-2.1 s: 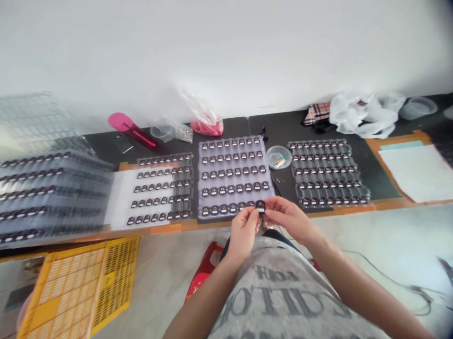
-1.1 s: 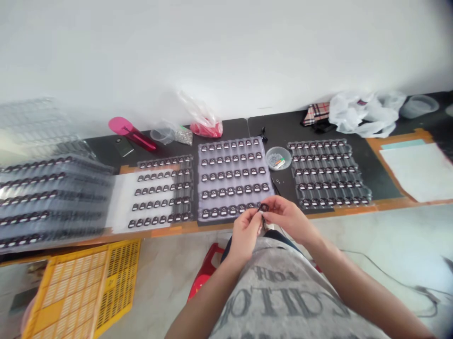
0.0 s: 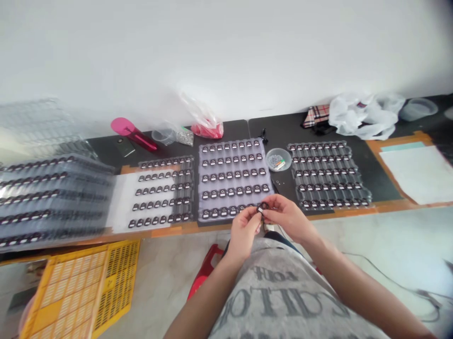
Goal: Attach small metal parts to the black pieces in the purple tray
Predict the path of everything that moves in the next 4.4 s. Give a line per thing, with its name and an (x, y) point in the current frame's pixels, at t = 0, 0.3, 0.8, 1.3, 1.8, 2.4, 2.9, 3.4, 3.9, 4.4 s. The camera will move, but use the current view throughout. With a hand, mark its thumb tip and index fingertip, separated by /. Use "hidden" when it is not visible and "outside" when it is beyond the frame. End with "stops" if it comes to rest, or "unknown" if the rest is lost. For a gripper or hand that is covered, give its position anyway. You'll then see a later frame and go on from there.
right hand: (262, 212)/(264, 206) (263, 212)/(264, 205) (263, 214)/(262, 207) (263, 212)/(259, 209) (262, 200)/(261, 196) (263, 207)/(260, 206) (262, 203)/(260, 201) (263, 206)/(262, 205) (264, 207)/(262, 209) (264, 208)/(263, 210)

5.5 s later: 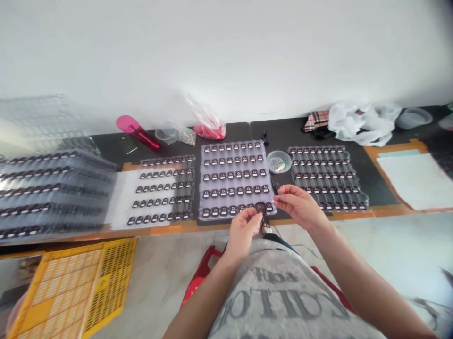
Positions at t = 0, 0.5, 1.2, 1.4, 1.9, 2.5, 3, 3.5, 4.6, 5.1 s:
small silver metal part: (275, 198) (275, 200) (270, 202) (268, 204) (264, 206) (261, 207) stops
right hand: (279, 195)/(282, 192) (278, 200)/(276, 197) (272, 201)/(271, 199) (269, 203)/(270, 201) (267, 205)/(268, 203) (266, 208)/(265, 205) stops

